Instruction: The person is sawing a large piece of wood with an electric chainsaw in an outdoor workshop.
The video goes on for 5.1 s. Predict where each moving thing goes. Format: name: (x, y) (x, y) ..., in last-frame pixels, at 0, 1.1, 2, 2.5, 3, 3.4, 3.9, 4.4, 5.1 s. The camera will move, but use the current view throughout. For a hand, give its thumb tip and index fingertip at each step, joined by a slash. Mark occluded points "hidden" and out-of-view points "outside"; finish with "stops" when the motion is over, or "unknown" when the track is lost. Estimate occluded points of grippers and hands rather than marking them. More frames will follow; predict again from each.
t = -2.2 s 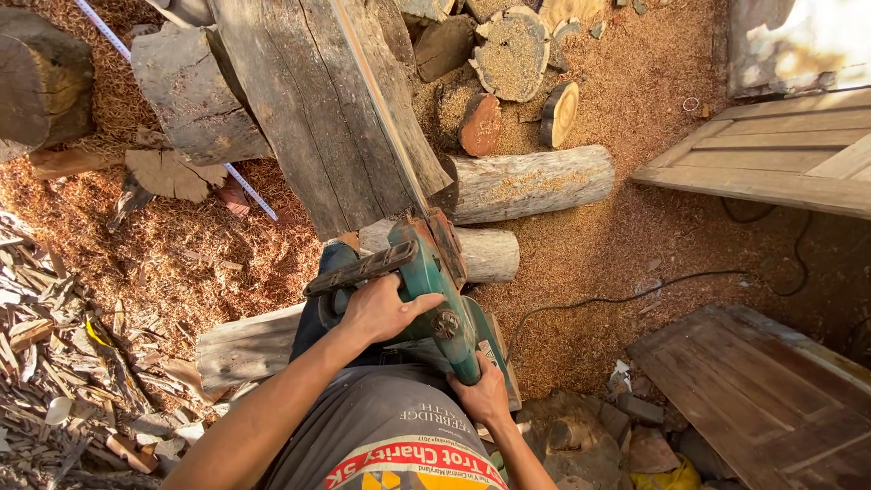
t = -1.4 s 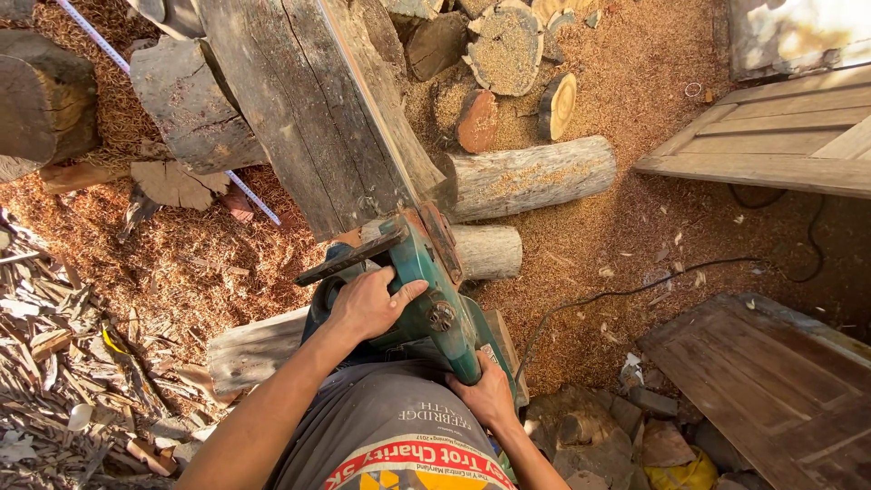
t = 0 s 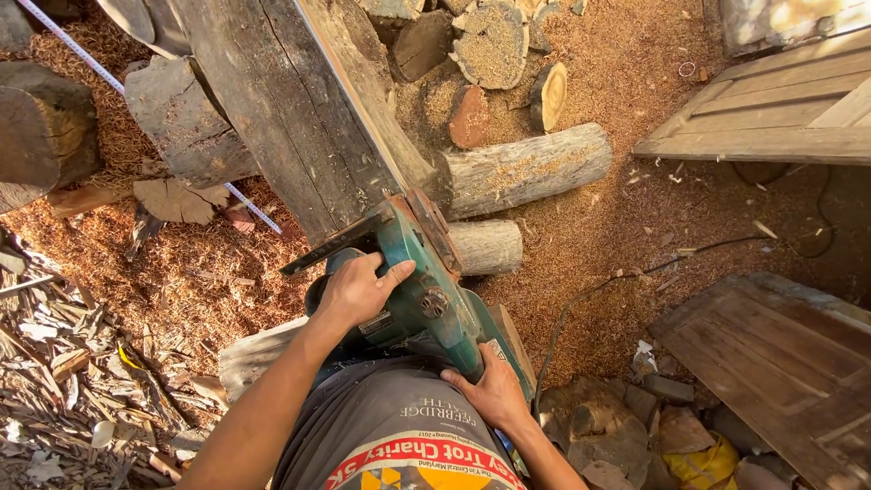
left hand: (413, 265)/(390, 279) (407, 258)/(379, 279) (407, 264)/(390, 269) (405, 265)/(387, 269) (402, 263)/(388, 271) (398, 261)/(387, 267) (397, 263)/(386, 267) (401, 264)/(388, 264) (422, 316)/(407, 292)
right hand: (442, 377)/(469, 351) (441, 374)/(478, 344) (442, 355)/(459, 343) (443, 350)/(458, 332) (439, 361)/(460, 344) (437, 364)/(461, 344) (436, 358)/(459, 341) (438, 347)/(455, 335) (446, 363)/(460, 345)

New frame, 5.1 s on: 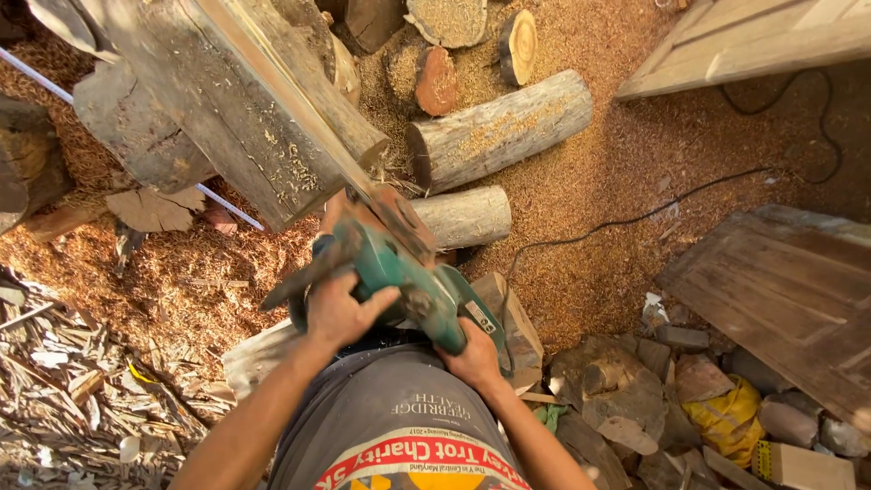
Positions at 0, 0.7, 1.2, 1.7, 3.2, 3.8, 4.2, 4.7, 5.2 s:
green electric chainsaw: (392, 272) (445, 295) (459, 231) (461, 188) (462, 181) (467, 149) stops
white measuring tape strip: (68, 97) (68, 97) (68, 97) hidden (198, 186) (63, 139) (173, 140) (205, 229) (265, 258)
left hand: (396, 296)/(382, 276) (460, 321)/(424, 302) (471, 232)/(445, 232) (461, 188)/(447, 196) (232, 201)/(230, 210) (243, 230)/(252, 229) (348, 206)/(354, 201) (339, 238)/(317, 221) (268, 280)/(242, 286)
right hand: (436, 342)/(448, 323) (470, 364)/(482, 345) (492, 299)/(500, 295) (504, 244)/(508, 233) (457, 180)/(470, 165) (382, 185)/(382, 167) (366, 222)/(356, 211) (402, 213)/(394, 217) (457, 185)/(456, 184)

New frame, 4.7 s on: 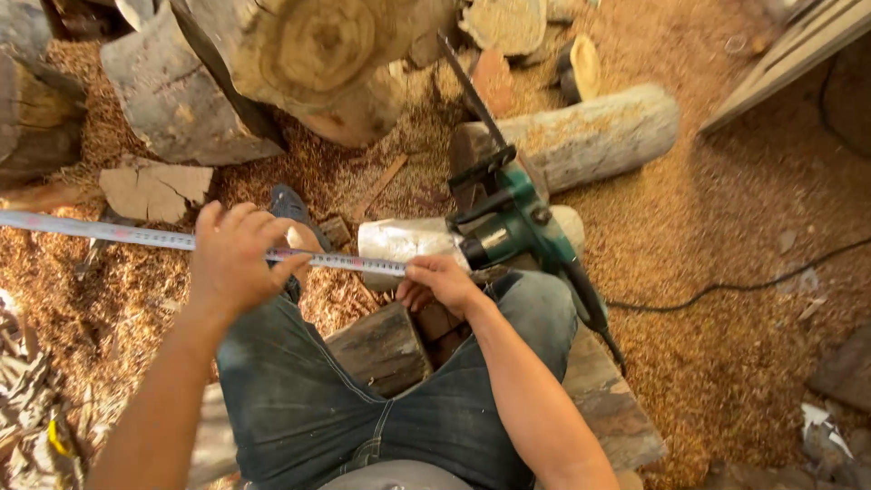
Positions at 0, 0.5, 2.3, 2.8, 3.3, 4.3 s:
white measuring tape strip: (170, 240) (216, 285) (321, 91) (329, 88) (279, 115) (249, 158)
left hand: (305, 256)/(284, 228) (201, 308)/(171, 314) unknown
right hand: (410, 267)/(399, 273) (488, 245)/(487, 244) (344, 174)/(377, 142) (349, 173)/(380, 143) (353, 174)/(380, 142) (381, 166)/(402, 139)

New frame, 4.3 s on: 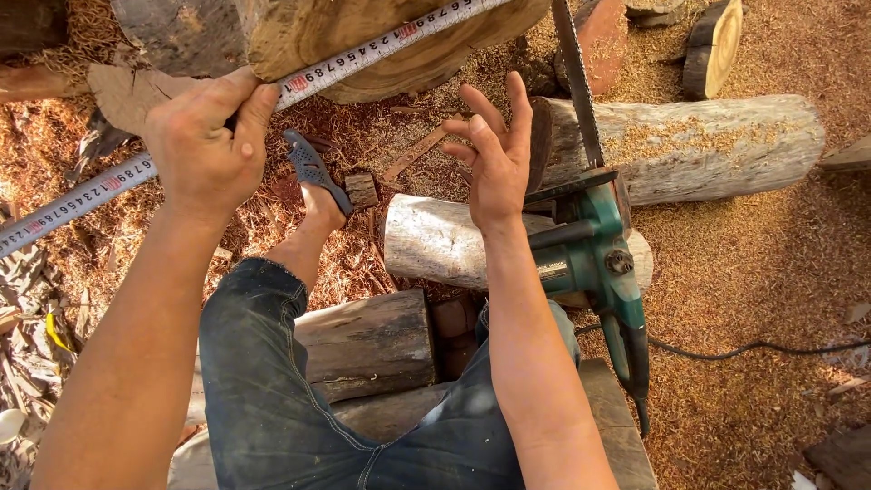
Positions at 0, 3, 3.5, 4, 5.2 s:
white measuring tape strip: (293, 88) outside outside outside (339, 84)
right hand: (479, 122)/(517, 75) (417, 155)/(473, 60) (426, 152)/(480, 56) (508, 109)/(553, 58) (496, 124)/(524, 78)

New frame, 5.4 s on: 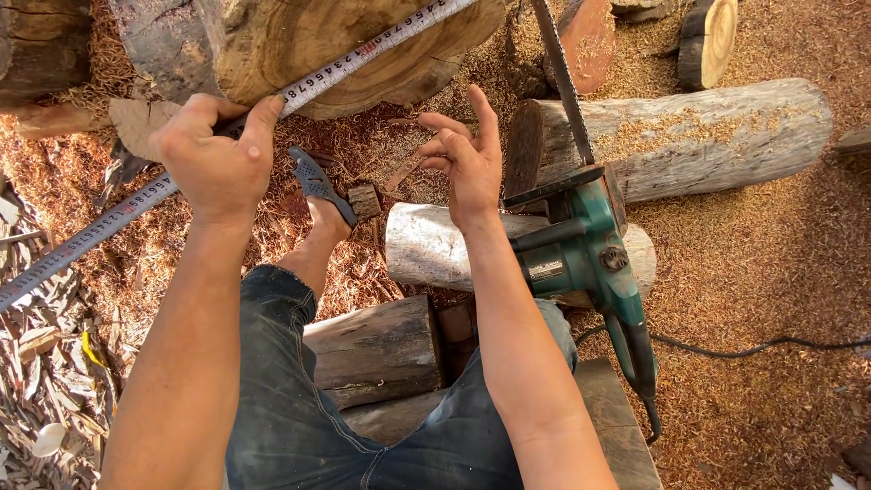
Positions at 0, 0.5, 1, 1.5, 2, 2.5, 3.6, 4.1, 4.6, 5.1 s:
green electric chainsaw: (593, 245) (593, 245) (593, 245) (593, 245) (593, 245) (593, 245) (614, 310) (530, 220) (527, 208) (506, 220)
white measuring tape strip: (288, 99) (139, 221) (194, 200) (51, 57) stops
left hand: (268, 102)/(248, 117) (280, 166)/(260, 171) (205, 165)/(190, 166) (334, 277)/(312, 250) (332, 294)/(319, 266) (490, 247)/(480, 252) (748, 395)/(619, 292) (578, 179)/(473, 190) (570, 148)/(467, 173) (547, 159)/(439, 179)
right hand: (450, 132)/(477, 87) (465, 94)/(489, 53) (466, 98)/(484, 60) (476, 106)/(489, 69) (490, 106)/(501, 69) (584, 131)/(611, 102) (601, 455)/(637, 412) (562, 409)/(597, 362) (565, 399)/(598, 360) (532, 407)/(570, 381)

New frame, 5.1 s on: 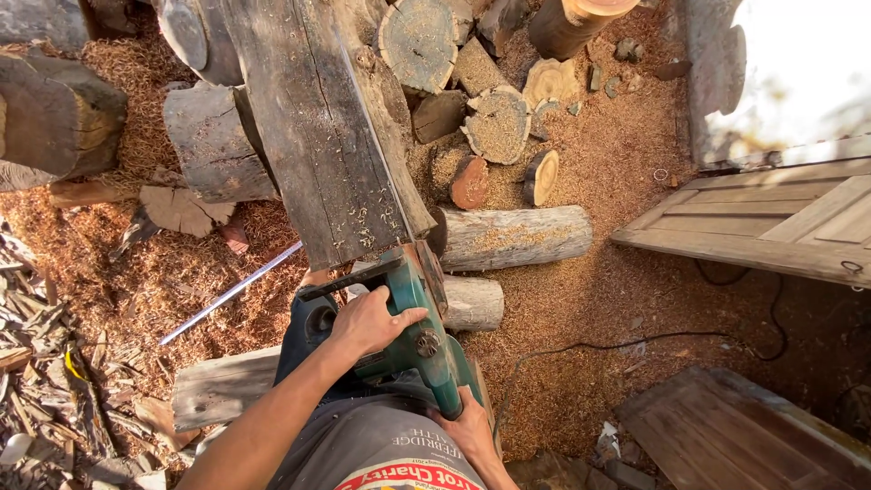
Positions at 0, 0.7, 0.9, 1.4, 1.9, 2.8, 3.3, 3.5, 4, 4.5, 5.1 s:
green electric chainsaw: (414, 321) (409, 315) (405, 308) (391, 273) (363, 214) (338, 177) (326, 149) (325, 144) (325, 144) (328, 142) (342, 188)
left hand: (426, 315)/(384, 313) (420, 306)/(379, 307) (416, 299)/(375, 302) (403, 254)/(359, 251) (387, 191)/(331, 198) (362, 151)/(309, 160) (347, 119)/(289, 123) (352, 118)/(296, 128) (351, 117)/(295, 126) (353, 113)/(296, 124) (367, 164)/(309, 176)
right hand: (428, 410)/(446, 396) (431, 413)/(444, 392) (428, 401)/(443, 387) (414, 368)/(436, 357) (395, 310)/(408, 320) (362, 267)/(383, 270) (347, 236)/(368, 248) (350, 231)/(371, 245) (349, 231)/(375, 241) (352, 227)/(376, 235) (372, 275)/(392, 278)

